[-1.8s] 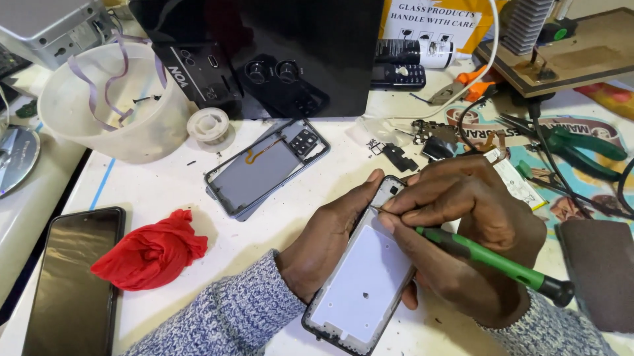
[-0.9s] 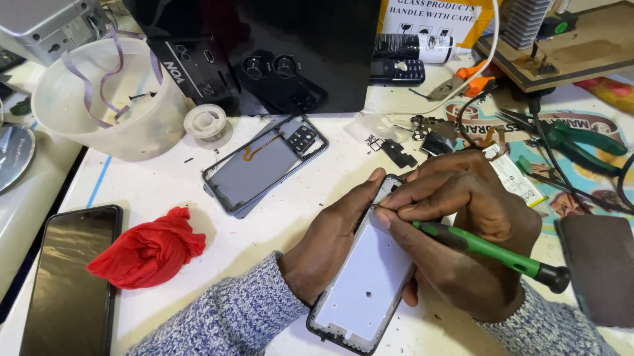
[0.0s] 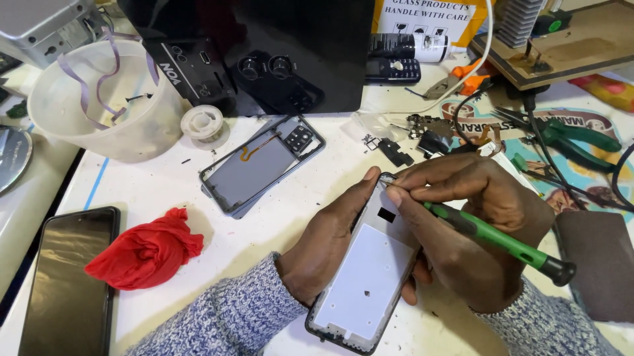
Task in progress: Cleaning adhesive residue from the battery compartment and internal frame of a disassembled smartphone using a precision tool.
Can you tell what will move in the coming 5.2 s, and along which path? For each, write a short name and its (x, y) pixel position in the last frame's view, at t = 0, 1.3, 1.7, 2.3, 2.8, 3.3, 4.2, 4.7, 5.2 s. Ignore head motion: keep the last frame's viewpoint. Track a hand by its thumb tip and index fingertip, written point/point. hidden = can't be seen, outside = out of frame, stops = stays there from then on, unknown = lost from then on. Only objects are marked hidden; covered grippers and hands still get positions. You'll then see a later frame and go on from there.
smartphone midframe with white panel: (367, 265) (366, 256) (366, 258) (371, 261) (370, 255) (372, 255) (376, 257) (376, 261) (370, 249)
green precision screwdriver: (487, 233) (494, 230) (494, 231) (481, 224) (494, 225) (488, 224) (487, 223) (479, 224) (507, 211)
left hand: (376, 169)/(426, 257) (359, 155)/(426, 157) (362, 156)/(430, 159) (367, 162)/(406, 194) (361, 156)/(433, 202) (362, 165)/(402, 158) (361, 163)/(377, 160) (367, 185)/(383, 153) (358, 154)/(427, 216)
right hand: (397, 183)/(409, 199) (411, 185)/(410, 193) (411, 177)/(416, 207) (390, 172)/(403, 188) (408, 171)/(421, 191) (401, 178)/(420, 198) (394, 177)/(412, 195) (382, 175)/(401, 196) (402, 180)/(427, 186)

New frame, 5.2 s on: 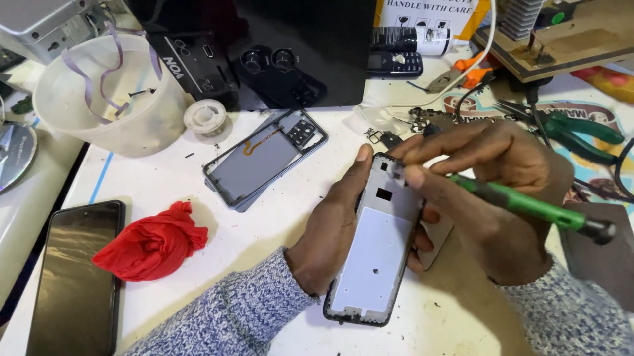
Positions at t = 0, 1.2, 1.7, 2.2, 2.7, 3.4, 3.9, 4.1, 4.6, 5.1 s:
smartphone midframe with white panel: (376, 241) (377, 256) (371, 247) (363, 237) (370, 249) (362, 247) (362, 246) (362, 245) (367, 259) (362, 241)
green precision screwdriver: (515, 201) (481, 218) (481, 213) (514, 172) (489, 201) (497, 205) (502, 204) (497, 201) (479, 204) (491, 202)
left hand: (365, 147)/(434, 209) (380, 157)/(418, 234) (366, 150)/(427, 192) (351, 134)/(426, 179) (365, 147)/(417, 203) (356, 144)/(426, 195) (355, 143)/(426, 192) (353, 142)/(422, 196) (363, 159)/(373, 153) (351, 140)/(415, 167)
right hand: (410, 171)/(435, 177) (401, 174)/(406, 171) (431, 165)/(402, 161) (421, 167)/(427, 153) (402, 181)/(407, 190) (409, 182)/(425, 188) (413, 184)/(426, 183) (409, 180)/(423, 186) (394, 180)/(400, 173) (488, 205)/(423, 184)

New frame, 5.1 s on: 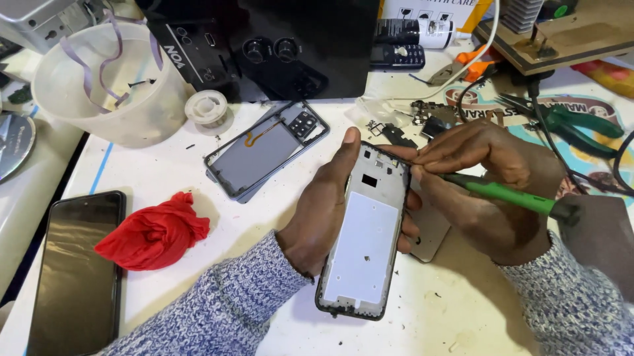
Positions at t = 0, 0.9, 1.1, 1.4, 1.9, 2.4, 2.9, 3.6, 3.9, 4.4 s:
smartphone midframe with white panel: (364, 229) (367, 229) (373, 234) (379, 240) (380, 240) (370, 227) (363, 224) (380, 234) (388, 249) (371, 227)
green precision screwdriver: (491, 191) (504, 183) (505, 182) (509, 170) (511, 162) (502, 182) (490, 198) (472, 204) (455, 208) (558, 174)
left hand: (353, 128)/(417, 156) (357, 132)/(417, 161) (369, 136)/(417, 169) (385, 140)/(424, 179) (383, 140)/(424, 173) (362, 129)/(413, 169) (349, 125)/(411, 155) (378, 137)/(427, 177) (395, 151)/(420, 214) (361, 134)/(428, 152)
right hand: (489, 193)/(424, 175) (416, 169)/(434, 177) (421, 159)/(429, 172) (428, 170)/(445, 174) (435, 181)/(456, 178) (418, 168)/(440, 170) (412, 169)/(421, 185) (416, 168)/(420, 158) (402, 195)/(428, 198) (484, 130)/(479, 134)

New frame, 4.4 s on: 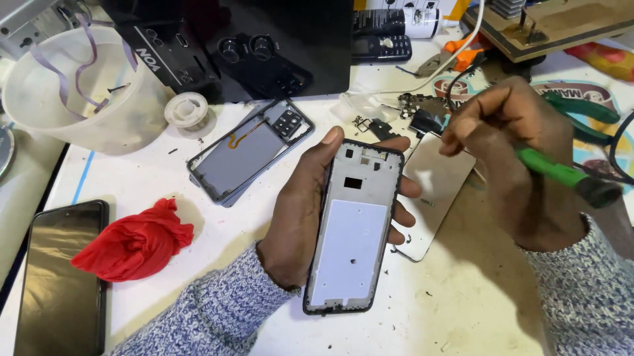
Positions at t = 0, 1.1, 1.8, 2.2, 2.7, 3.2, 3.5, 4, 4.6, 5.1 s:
smartphone midframe with white panel: (352, 227) (345, 223) (347, 229) (347, 228) (345, 221) (345, 226) (346, 227) (344, 219) (342, 213) (355, 236)
green precision screwdriver: (543, 166) (468, 181) (453, 184) (451, 186) (458, 190) (469, 176) (471, 167) (480, 165) (453, 195) (473, 166)
left hand: (336, 132)/(409, 147) (351, 124)/(385, 180) (357, 130)/(381, 185) (358, 130)/(383, 180) (336, 118)/(388, 174) (353, 126)/(385, 180) (356, 128)/(385, 178) (343, 119)/(387, 176) (329, 121)/(388, 128) (365, 142)/(408, 145)
right hand: (466, 123)/(461, 127) (393, 175)/(403, 164) (382, 167)/(398, 169) (382, 163)/(392, 163) (390, 160)/(401, 159) (395, 160)/(411, 164) (402, 174)/(409, 171) (407, 165)/(422, 167) (376, 176)/(379, 181) (399, 159)/(416, 182)

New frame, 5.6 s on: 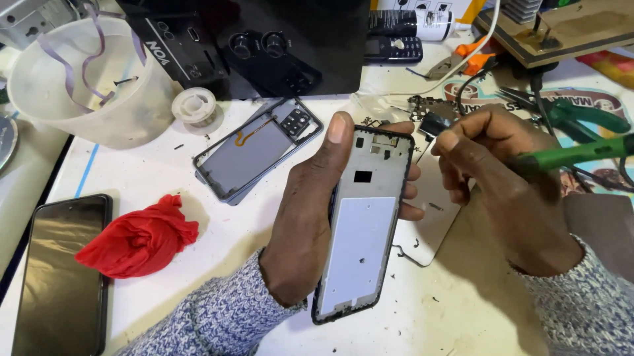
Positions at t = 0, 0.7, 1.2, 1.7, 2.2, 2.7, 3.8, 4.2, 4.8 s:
smartphone midframe with white panel: (362, 222) (346, 211) (334, 209) (339, 214) (335, 213) (340, 207) stops
green precision screwdriver: (543, 159) (514, 194) (461, 193) (459, 204) (456, 207) (456, 189) (457, 180) (459, 175) (459, 197)
left hand: (338, 121)/(409, 131) (340, 114)/(386, 181) (335, 115)/(374, 174) (346, 143)/(374, 155) (339, 110)/(326, 190) (339, 108)/(374, 187) (335, 110)/(372, 194) (337, 106)/(378, 178) (338, 137)/(356, 105)
right hand: (444, 134)/(449, 153) (421, 175)/(426, 173) (388, 191)/(403, 178) (385, 205)/(378, 213) (385, 202)/(390, 200) (388, 191)/(406, 185) (387, 179)/(413, 177) (390, 170)/(412, 167) (384, 197)/(407, 197)

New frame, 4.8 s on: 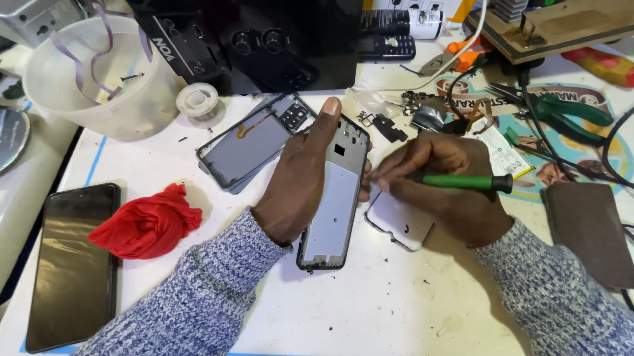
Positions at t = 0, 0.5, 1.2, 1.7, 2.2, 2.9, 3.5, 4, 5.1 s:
smartphone midframe with white panel: (336, 194) (336, 195) (331, 193) (332, 194) (329, 190) (327, 185) (331, 186) (329, 187) (343, 188)
green precision screwdriver: (446, 181) (448, 165) (440, 200) (440, 202) (432, 214) (423, 220) (424, 227) (476, 178) (438, 189)
left hand: (333, 123)/(351, 97) (335, 96)/(366, 178) (335, 121)/(365, 129) (330, 97)/(358, 180) (337, 119)/(364, 148) (358, 153)/(330, 86) (353, 155)/(321, 92) (335, 117)/(355, 110) (303, 95)/(380, 130)
right hand: (377, 182)/(398, 182) (386, 158)/(411, 158) (372, 200)/(381, 198) (375, 200)/(387, 203) (367, 209)/(385, 215) (359, 217)/(380, 217) (366, 201)/(359, 186) (424, 139)/(432, 153) (381, 158)/(389, 193)

